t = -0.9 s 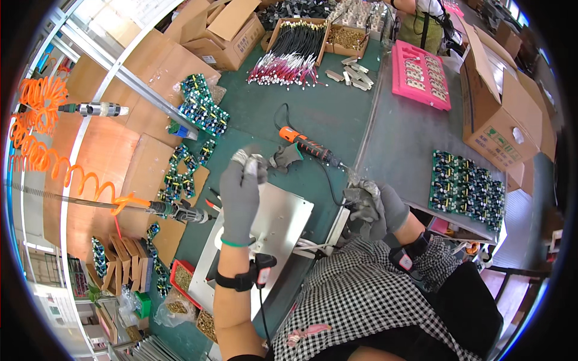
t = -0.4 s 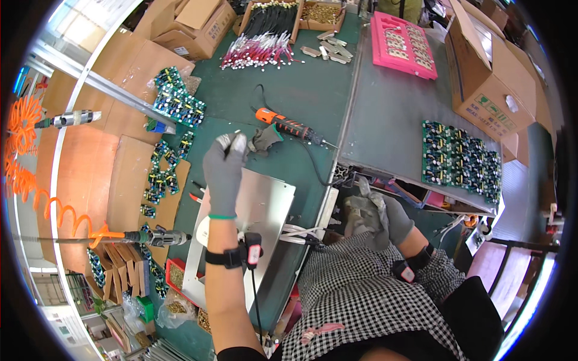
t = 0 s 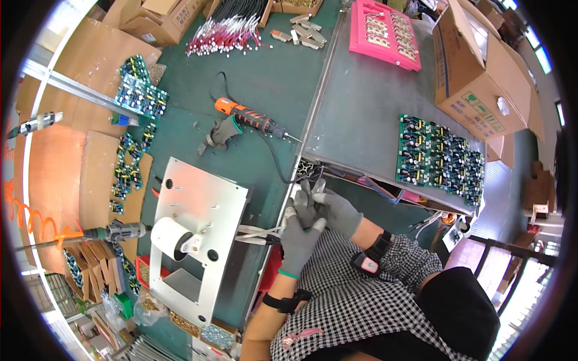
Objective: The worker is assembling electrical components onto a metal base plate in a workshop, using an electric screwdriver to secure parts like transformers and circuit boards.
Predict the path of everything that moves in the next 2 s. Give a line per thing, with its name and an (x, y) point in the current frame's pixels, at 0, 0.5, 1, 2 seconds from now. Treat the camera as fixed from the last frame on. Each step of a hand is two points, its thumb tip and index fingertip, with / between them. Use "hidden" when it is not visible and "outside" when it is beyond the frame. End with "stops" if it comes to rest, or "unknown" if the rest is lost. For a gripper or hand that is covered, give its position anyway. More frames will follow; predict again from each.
bunch of grey work gloves: (307, 204) (347, 227) (333, 235) (330, 243)
left hand: (323, 224)/(296, 202) (343, 221)/(337, 218) (339, 234)/(337, 235) (325, 248)/(329, 243)
right hand: (316, 195)/(307, 187) (354, 219)/(348, 218) (357, 198)/(356, 191) (358, 214)/(352, 206)

